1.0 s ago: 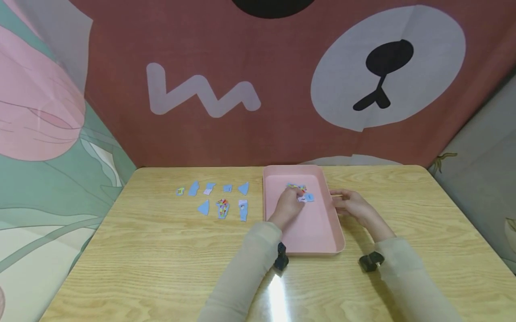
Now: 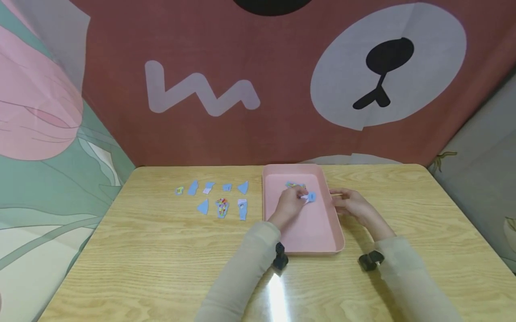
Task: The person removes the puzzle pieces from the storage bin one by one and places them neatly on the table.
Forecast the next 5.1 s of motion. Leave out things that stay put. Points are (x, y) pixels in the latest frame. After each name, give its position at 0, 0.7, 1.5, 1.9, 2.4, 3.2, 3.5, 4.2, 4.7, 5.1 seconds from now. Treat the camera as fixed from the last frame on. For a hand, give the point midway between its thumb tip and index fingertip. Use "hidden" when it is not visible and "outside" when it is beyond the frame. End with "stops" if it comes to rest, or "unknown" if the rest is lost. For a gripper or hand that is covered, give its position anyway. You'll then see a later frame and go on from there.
blue and white puzzle piece: (309, 197) (304, 189) (266, 189) (241, 191) (212, 192) (187, 204) stops
left hand: (309, 197) (304, 189) (268, 186) (241, 186) (212, 188) (187, 201) (185, 205) (186, 206) (200, 191) (240, 182)

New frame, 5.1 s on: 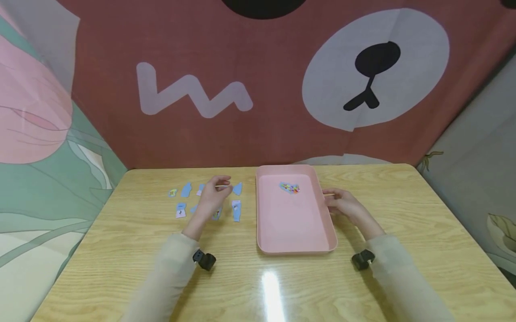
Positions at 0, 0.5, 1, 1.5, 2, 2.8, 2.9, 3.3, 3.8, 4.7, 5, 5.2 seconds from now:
multicolored balloon puzzle piece: (289, 188) (289, 188) (289, 188) (289, 188) (289, 188) (288, 189) (291, 191) (294, 192) (294, 191) (301, 182) (300, 177) (297, 176)
left hand: (233, 183) (274, 177) (285, 172) (290, 177) (289, 180) (285, 186) (286, 188) (291, 193) (292, 193) (297, 184) (298, 181) (297, 180)

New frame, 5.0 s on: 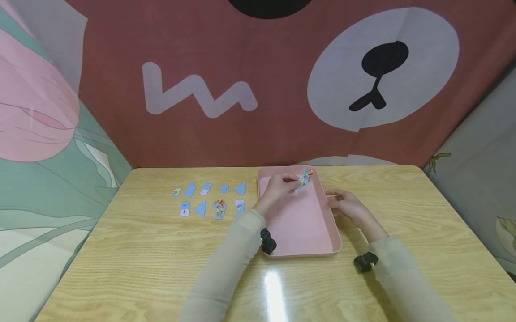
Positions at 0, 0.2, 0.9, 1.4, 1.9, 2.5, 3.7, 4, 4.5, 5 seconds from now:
multicolored balloon puzzle piece: (305, 178) (301, 177) (283, 178) (262, 179) (233, 191) (196, 194) (169, 208) stops
left hand: (302, 182) (301, 180) (284, 179) (261, 178) (232, 187) (194, 190) (165, 204) stops

